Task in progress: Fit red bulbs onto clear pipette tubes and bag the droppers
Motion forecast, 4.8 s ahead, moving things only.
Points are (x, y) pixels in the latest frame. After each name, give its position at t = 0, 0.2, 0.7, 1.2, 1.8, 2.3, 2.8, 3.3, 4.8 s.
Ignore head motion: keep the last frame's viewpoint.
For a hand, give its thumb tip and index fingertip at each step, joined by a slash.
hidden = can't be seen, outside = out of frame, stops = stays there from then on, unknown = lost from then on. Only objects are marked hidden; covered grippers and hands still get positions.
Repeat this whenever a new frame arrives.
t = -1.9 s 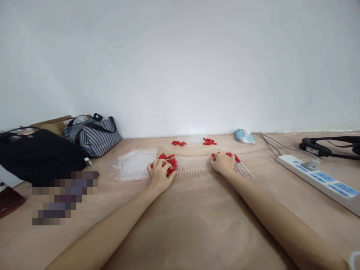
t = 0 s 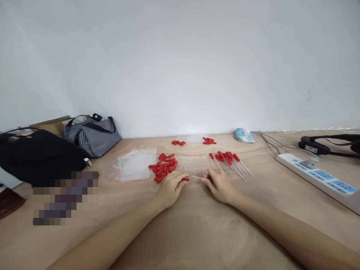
red rubber bulb: (185, 179) (185, 179) (186, 184) (185, 186) (185, 188) (186, 186) (212, 156) stops
clear pipette tube: (199, 178) (197, 180) (197, 184) (197, 186) (196, 188) (196, 187) (217, 163) hidden hidden
left hand: (186, 181)/(190, 178) (186, 181)/(190, 181) (189, 185)/(190, 188) (190, 187)/(190, 189) (190, 188)/(190, 192) (190, 186)/(190, 189) (173, 176)/(171, 171) (170, 174)/(166, 171) (187, 185)/(189, 186)
right hand: (203, 179)/(204, 182) (202, 180)/(203, 183) (201, 184)/(203, 187) (201, 185)/(203, 188) (197, 187)/(200, 190) (199, 189)/(200, 190) (219, 163)/(219, 161) (216, 163)/(216, 165) (204, 186)/(207, 183)

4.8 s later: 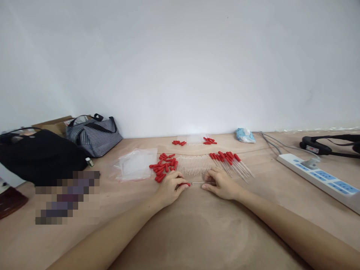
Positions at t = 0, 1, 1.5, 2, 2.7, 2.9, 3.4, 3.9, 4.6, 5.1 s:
red rubber bulb: (185, 184) (187, 185) (186, 188) (186, 190) (203, 158) (212, 156) (209, 157) stops
clear pipette tube: (200, 183) (198, 185) (197, 188) (196, 189) (210, 166) hidden hidden hidden (214, 165) (214, 165)
left hand: (188, 184)/(190, 185) (189, 186)/(190, 188) (190, 189)/(189, 192) (191, 190)/(190, 193) (181, 179)/(181, 171) (177, 178)/(176, 173) (173, 172)/(170, 170) (175, 173)/(174, 172) (189, 191)/(189, 187) (185, 182)/(187, 183)
right hand: (205, 186)/(208, 183) (200, 185)/(203, 188) (202, 186)/(204, 190) (199, 188)/(199, 194) (213, 169)/(211, 170) (223, 162)/(222, 161) (215, 161)/(216, 164) (210, 160)/(212, 165) (206, 184)/(211, 187) (201, 183)/(204, 184)

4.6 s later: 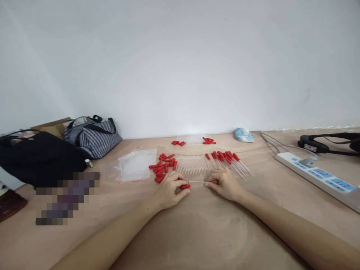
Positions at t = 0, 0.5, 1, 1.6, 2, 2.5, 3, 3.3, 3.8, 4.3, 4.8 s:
red rubber bulb: (185, 187) (184, 181) (185, 181) (185, 188) (184, 190) (185, 192) (191, 173) (212, 155) hidden hidden hidden
clear pipette tube: (199, 182) (197, 182) (196, 181) (196, 186) (196, 187) (195, 190) (200, 179) hidden hidden hidden hidden
left hand: (189, 191)/(189, 187) (185, 182)/(187, 183) (186, 182)/(190, 182) (190, 189)/(190, 192) (190, 190)/(189, 192) (191, 192)/(190, 196) (184, 182)/(185, 173) (175, 179)/(175, 174) (173, 177)/(169, 174) (166, 177)/(162, 173) (180, 181)/(179, 182)
right hand: (205, 184)/(210, 186) (200, 183)/(204, 184) (200, 182)/(202, 184) (201, 185)/(203, 187) (201, 186)/(201, 189) (199, 189)/(198, 195) (204, 179)/(205, 184) (215, 160)/(216, 163) (212, 160)/(214, 163) (210, 161)/(210, 164) (209, 170)/(208, 173)

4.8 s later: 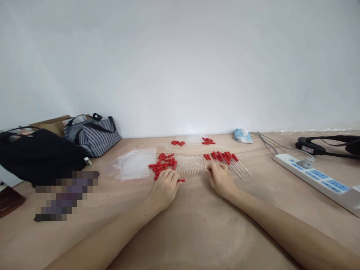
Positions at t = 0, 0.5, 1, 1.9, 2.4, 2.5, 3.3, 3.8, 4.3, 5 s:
red rubber bulb: (181, 181) (185, 181) (185, 181) (185, 190) (190, 172) (202, 157) hidden hidden hidden hidden
clear pipette tube: (206, 170) (195, 180) (197, 181) (195, 190) (200, 177) (209, 166) hidden hidden hidden hidden
clear pipette tube: hidden hidden hidden hidden hidden hidden hidden hidden (202, 172) (197, 182)
left hand: (180, 181)/(179, 181) (185, 181)/(189, 183) (187, 183)/(188, 185) (191, 191)/(190, 194) (183, 182)/(185, 174) (179, 180)/(180, 172) (173, 174)/(170, 172) (175, 164)/(172, 168) (184, 187)/(184, 190) (187, 190)/(187, 189)
right hand: (208, 170)/(207, 173) (206, 183)/(196, 180) (203, 184)/(196, 183) (199, 188)/(196, 193) (205, 180)/(203, 181) (211, 170)/(209, 172) (211, 161)/(213, 164) (207, 160)/(208, 163) (204, 172)/(206, 173) (200, 183)/(204, 183)

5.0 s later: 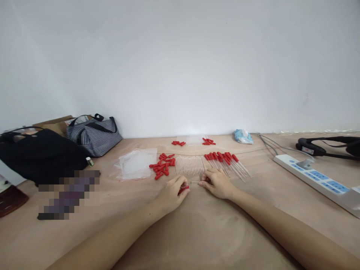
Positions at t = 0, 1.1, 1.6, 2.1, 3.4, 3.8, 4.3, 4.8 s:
red rubber bulb: (184, 188) (186, 182) (185, 187) (184, 190) (218, 153) hidden hidden hidden
clear pipette tube: (197, 182) (195, 182) (195, 187) (194, 188) (223, 161) hidden hidden hidden
left hand: (188, 190)/(187, 189) (185, 184)/(190, 181) (188, 188)/(188, 191) (190, 191)/(190, 193) (182, 183)/(185, 182) (182, 183)/(184, 185) (176, 175)/(173, 177) (171, 167)/(164, 169)
right hand: (200, 183)/(204, 183) (200, 184)/(195, 184) (198, 186)/(196, 189) (197, 189)/(193, 191) (223, 159)/(224, 160) (222, 160)/(222, 161) (206, 162)/(209, 164) (204, 163)/(206, 164)

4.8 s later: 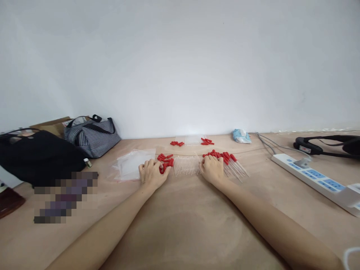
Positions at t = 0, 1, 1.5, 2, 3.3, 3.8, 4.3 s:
red rubber bulb: hidden (183, 186) (182, 180) (183, 186) (182, 189) (181, 189) (204, 156)
clear pipette tube: hidden (193, 186) (194, 180) (193, 185) (193, 188) (192, 188) (210, 164)
left hand: (169, 167)/(162, 169) (185, 188)/(186, 186) (183, 181)/(184, 183) (186, 186)/(186, 189) (189, 189)/(187, 192) (189, 188)/(188, 192) (174, 176)/(174, 169)
right hand: (203, 163)/(205, 164) (196, 187)/(198, 186) (200, 180)/(201, 183) (198, 184)/(200, 188) (197, 188)/(198, 192) (194, 187)/(194, 192) (211, 167)/(210, 169)

